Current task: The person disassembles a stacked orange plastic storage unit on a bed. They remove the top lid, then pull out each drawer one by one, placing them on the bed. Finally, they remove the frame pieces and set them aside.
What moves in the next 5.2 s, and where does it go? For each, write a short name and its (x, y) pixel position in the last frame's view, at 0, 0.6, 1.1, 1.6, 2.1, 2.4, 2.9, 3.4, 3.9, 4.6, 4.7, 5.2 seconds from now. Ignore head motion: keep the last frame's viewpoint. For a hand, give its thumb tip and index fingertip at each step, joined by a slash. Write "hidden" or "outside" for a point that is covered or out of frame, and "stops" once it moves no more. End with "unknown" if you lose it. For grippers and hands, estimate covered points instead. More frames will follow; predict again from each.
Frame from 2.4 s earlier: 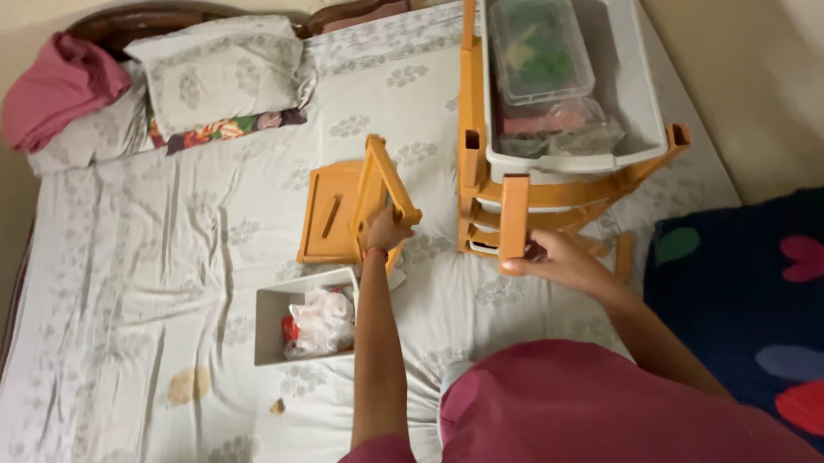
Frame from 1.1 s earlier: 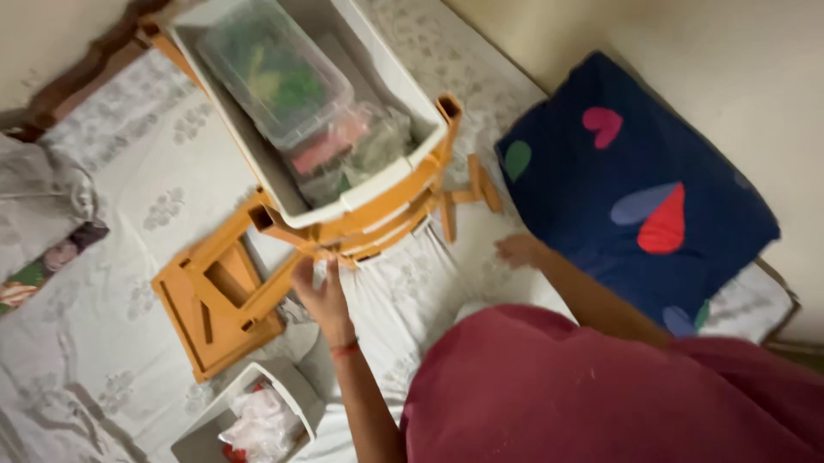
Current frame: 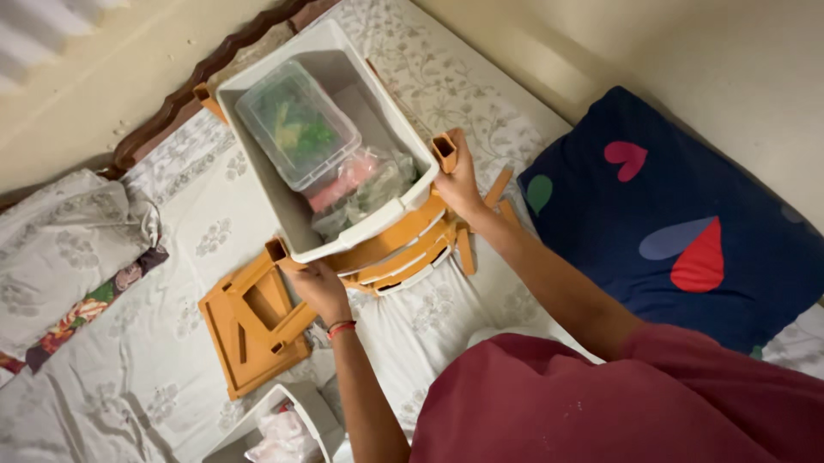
orange plastic post: (281, 253) (292, 248) (292, 242) (125, 231) (451, 243) (457, 219) hidden hidden hidden hidden hidden hidden
orange plastic post: (444, 152) (453, 154) (447, 173) (447, 173) (447, 173) (441, 158) (469, 66) (488, 193) (506, 234) stops
left hand: (313, 257)/(306, 262) (322, 254)/(321, 267) (306, 234)/(299, 230) (82, 203)/(96, 221) (437, 257)/(434, 227) (446, 224)/(433, 194) (447, 214)/(437, 181) (458, 198)/(454, 199) (488, 202)/(462, 189) (455, 214)/(450, 205) (455, 215)/(450, 207) (417, 237)/(420, 227)
right hand: (426, 159)/(438, 150) (431, 161)/(439, 147) (363, 290)/(333, 267) (354, 289)/(325, 267) (475, 211)/(476, 204) (440, 151)/(435, 150) (494, 36)/(471, 75) (507, 145)/(475, 166) (505, 215)/(499, 209) (527, 211)/(531, 215) (532, 216)/(531, 217) (476, 152)/(467, 151)

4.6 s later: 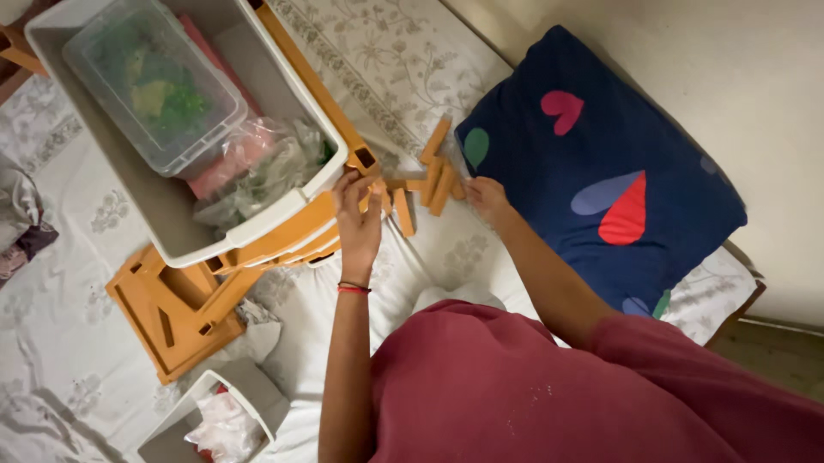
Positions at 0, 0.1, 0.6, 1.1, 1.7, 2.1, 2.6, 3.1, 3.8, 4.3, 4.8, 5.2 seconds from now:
grey drawer with clear lidded box: (187, 116) (187, 116) (187, 116) (187, 116) (177, 143) (190, 134) (142, 274) outside outside stops
left hand: (376, 191)/(371, 180) (376, 193)/(370, 182) (330, 225)/(335, 211) (122, 283)/(128, 270) (156, 249)/(143, 237) (167, 240)/(164, 233) (84, 405)/(114, 352) outside outside outside (103, 365)/(53, 366) (139, 202)/(86, 192)
right hand: (463, 172)/(468, 176) (469, 177)/(469, 178) (391, 119)/(382, 117) (162, 188)/(157, 174) (253, 133)/(257, 120) (258, 115)/(258, 93) (193, 234)/(178, 214) (221, 440)/(209, 432) (264, 460)/(262, 447) (200, 452)/(208, 446) (129, 320)/(130, 309) (163, 208)/(166, 198)

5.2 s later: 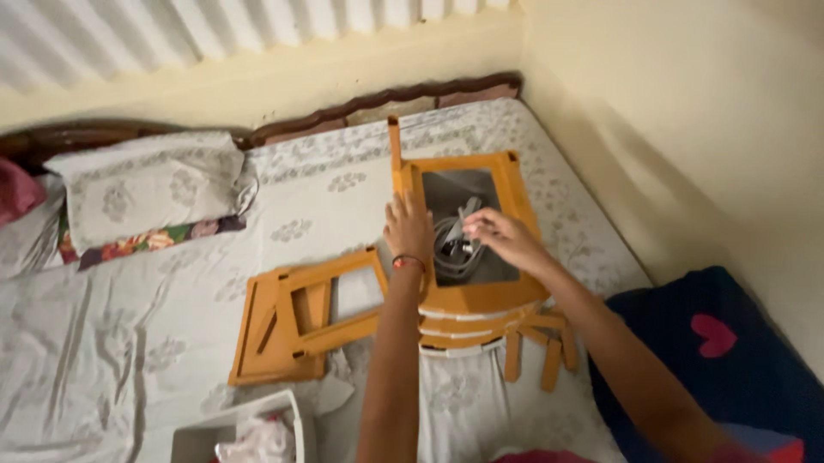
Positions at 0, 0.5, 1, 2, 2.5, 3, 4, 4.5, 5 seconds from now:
orange rectangular frame: (470, 231) (470, 231) (470, 231) (470, 231) (470, 231) (470, 231) (470, 231) (470, 231) (485, 186)
orange plastic post: (395, 141) (395, 141) (409, 108) (399, 273) (341, 376) (353, 330) stops
left hand: (430, 215)/(406, 191) (434, 219)/(415, 191) (433, 213)/(415, 183) (416, 284)/(416, 280) (346, 355)/(338, 353) (508, 277)/(492, 243) (533, 268)/(516, 237) (491, 271)/(452, 240) (436, 265)/(421, 242)
right hand: (474, 228)/(469, 223) (403, 160)/(416, 138) (402, 115)/(403, 113) (443, 286)/(435, 276) (484, 289)/(484, 246) (551, 255)/(577, 226) (559, 265)/(563, 240) (584, 271)/(597, 256) (426, 270)/(448, 215)

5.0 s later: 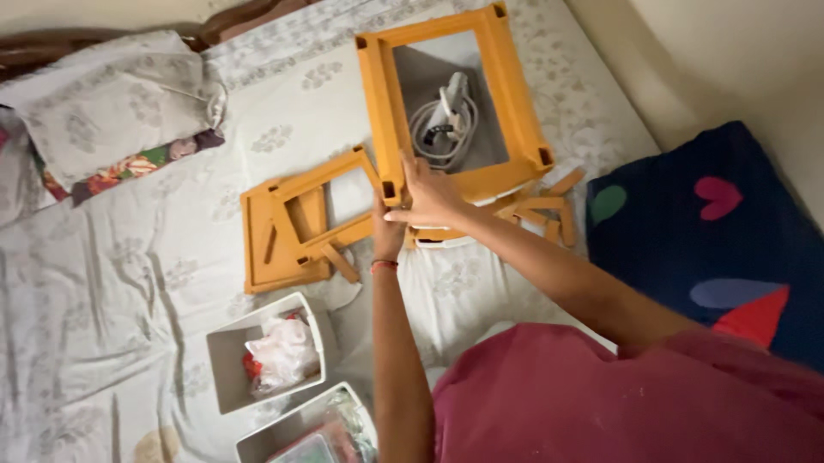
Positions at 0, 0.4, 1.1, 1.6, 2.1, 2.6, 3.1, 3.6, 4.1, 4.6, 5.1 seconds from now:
orange rectangular frame: (451, 105) (454, 113) (458, 97) (652, 63) (390, 171) (296, 230) (295, 228) (302, 248) stops
grey drawer with corded appliance: (451, 109) (451, 109) (451, 109) (451, 109) (451, 109) (451, 109) (451, 109) (451, 109) (451, 109) (438, 128) (447, 132)
left hand: (407, 204)/(389, 181) (401, 212)/(397, 194) (400, 218)/(393, 203) (404, 218)/(388, 200) (350, 266)/(352, 246) (307, 310)/(314, 301) (342, 314)/(353, 306) (361, 289)/(367, 279) (411, 211)/(388, 187) (419, 210)/(389, 183) (382, 188)/(386, 187)
right hand: (390, 217)/(407, 152) (384, 214)/(405, 151) (413, 190)/(431, 116) (785, 109)/(704, 73) (572, 145)/(489, 162) (357, 234)/(343, 233) (338, 271)/(315, 250) (417, 299)/(408, 293) (505, 202)/(509, 188) (474, 204)/(462, 191) (506, 203)/(499, 197)

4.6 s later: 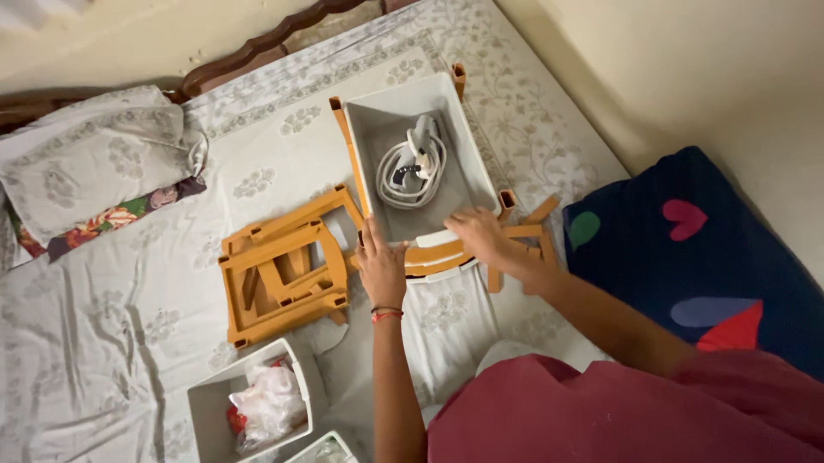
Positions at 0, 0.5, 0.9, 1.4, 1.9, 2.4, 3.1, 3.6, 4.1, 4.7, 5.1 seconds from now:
grey drawer with corded appliance: (420, 161) (430, 167) (405, 207) (296, 339) outside outside outside stops
appliance with coiled white cord: (412, 167) (418, 175) (366, 216) (264, 391) outside outside outside outside stops
orange plastic post: (506, 205) (506, 205) (506, 205) (506, 205) (506, 205) (506, 205) (506, 205) (506, 205) (501, 207) (536, 151) (547, 237)
left hand: (406, 246)/(373, 219) (367, 227)/(371, 224) (369, 274)/(361, 251) (323, 425)/(299, 404) outside outside outside (405, 280)/(385, 257) (472, 258)/(470, 227) (482, 265)/(474, 225) (467, 266)/(452, 227)
right hand: (462, 234)/(448, 222) (494, 234)/(487, 229) (496, 261)/(496, 259) (391, 340)/(384, 344) (369, 440)/(333, 414) (378, 400)/(362, 371) (382, 360)/(371, 337) (467, 266)/(476, 240) (482, 210)/(488, 211) (520, 145)/(523, 155) (535, 214)/(538, 226)

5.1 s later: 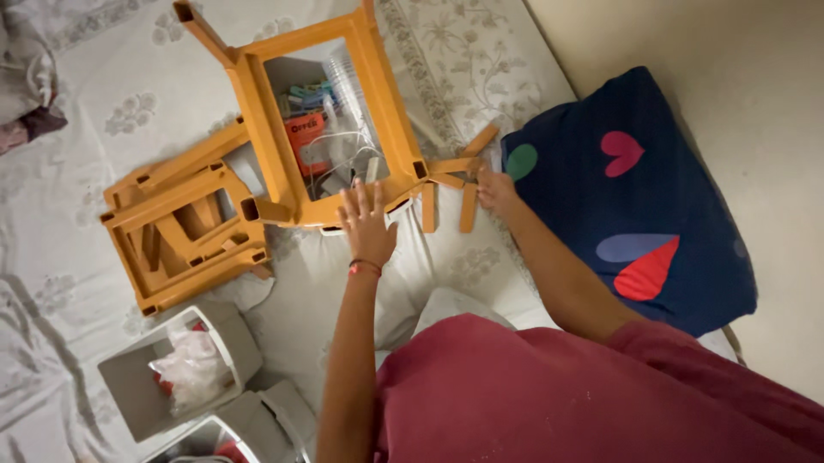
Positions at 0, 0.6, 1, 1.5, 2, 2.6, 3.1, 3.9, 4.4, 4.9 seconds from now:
orange plastic post: (484, 186) (472, 222) stops
orange plastic post: (264, 210) (264, 210) (274, 233) (112, 185) (493, 147) (491, 108) stops
orange plastic post: (368, 10) (368, 10) (368, 10) (368, 10) (368, 10) (368, 10) (368, 10) outside (465, 98) (483, 102)
left hand: (397, 224)/(377, 182) (364, 231)/(344, 204) (373, 237)/(347, 202) (371, 250)/(340, 203) (373, 258)/(337, 207) (377, 254)/(342, 204) stops
right hand: (473, 160)/(476, 172) (291, 252)/(282, 212) (276, 252)/(276, 230) (121, 240)/(128, 193) (468, 141)/(469, 149) (485, 171)/(483, 173) (420, 114)/(428, 103) outside (501, 78)/(492, 95) (442, 88)/(439, 97)

